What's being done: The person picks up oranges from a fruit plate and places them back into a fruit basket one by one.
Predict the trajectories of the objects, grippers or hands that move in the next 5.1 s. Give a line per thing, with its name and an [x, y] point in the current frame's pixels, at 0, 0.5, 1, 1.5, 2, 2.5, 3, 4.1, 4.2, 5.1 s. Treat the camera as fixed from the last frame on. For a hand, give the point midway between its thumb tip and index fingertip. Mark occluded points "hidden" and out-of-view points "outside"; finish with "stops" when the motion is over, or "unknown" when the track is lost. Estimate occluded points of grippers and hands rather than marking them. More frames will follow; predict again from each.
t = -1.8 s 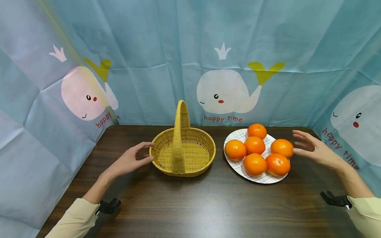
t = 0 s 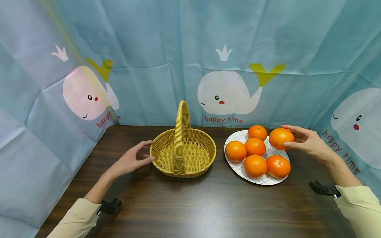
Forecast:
orange: [281, 139] [268, 135] [258, 129] [241, 130] [229, 132] [217, 136] [208, 144] [167, 155] stops
right hand: [282, 136] [268, 132] [256, 126] [239, 128] [226, 130] [214, 133] [203, 143] [218, 143] [224, 141] [275, 145]

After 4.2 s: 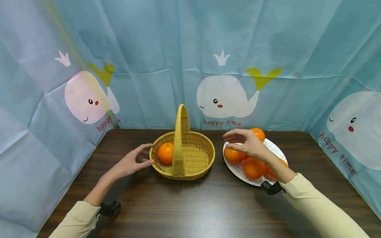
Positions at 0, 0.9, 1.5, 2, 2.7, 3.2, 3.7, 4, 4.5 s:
orange: [276, 169] [276, 169] [277, 168] [278, 167] [279, 155] [275, 151] [265, 145] [258, 143] [248, 142]
right hand: [223, 143] [273, 146] [276, 161] [276, 165] [278, 155] [273, 150] [263, 143] [256, 141] [244, 140]

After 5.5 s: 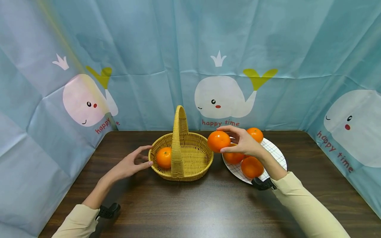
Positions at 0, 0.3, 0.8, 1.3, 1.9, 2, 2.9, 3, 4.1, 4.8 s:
orange: [219, 141] [213, 144] [204, 147] [176, 145] stops
right hand: [216, 141] [208, 143] [201, 150] [203, 150] [235, 141] [241, 141] [268, 158] [269, 161] [256, 167] [256, 168]

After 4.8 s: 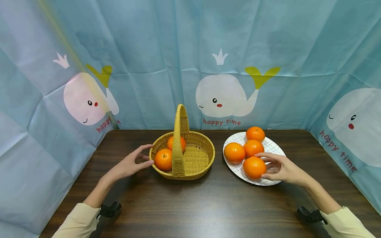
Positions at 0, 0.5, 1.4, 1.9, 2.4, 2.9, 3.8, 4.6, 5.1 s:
orange: [255, 168] [258, 168] [254, 153] [240, 148] [227, 145] [219, 145] [207, 146] [196, 150] [196, 150]
right hand: [258, 167] [262, 168] [259, 155] [243, 150] [229, 146] [220, 145] [207, 147] [212, 147] [231, 141]

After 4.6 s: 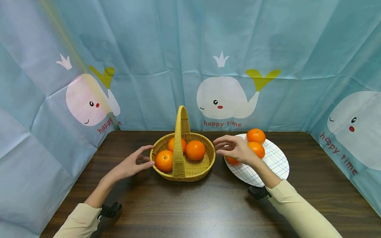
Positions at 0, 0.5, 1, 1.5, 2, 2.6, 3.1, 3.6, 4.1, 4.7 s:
orange: [255, 150] [255, 150] [255, 150] [255, 150] [255, 150] [254, 152] [255, 151] [259, 150] [259, 145] [252, 140]
right hand: [213, 149] [231, 143] [249, 141] [265, 146] [261, 151] [254, 152] [254, 151] [259, 149] [259, 145] [252, 140]

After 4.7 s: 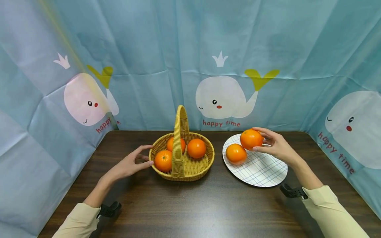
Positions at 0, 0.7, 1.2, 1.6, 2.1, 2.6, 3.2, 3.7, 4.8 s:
orange: [251, 139] [241, 135] [232, 135] [225, 138] [214, 143] [208, 150] [201, 156] [198, 159] [187, 164]
right hand: [251, 139] [242, 135] [232, 136] [224, 138] [212, 144] [205, 151] [199, 158] [199, 158] [240, 147]

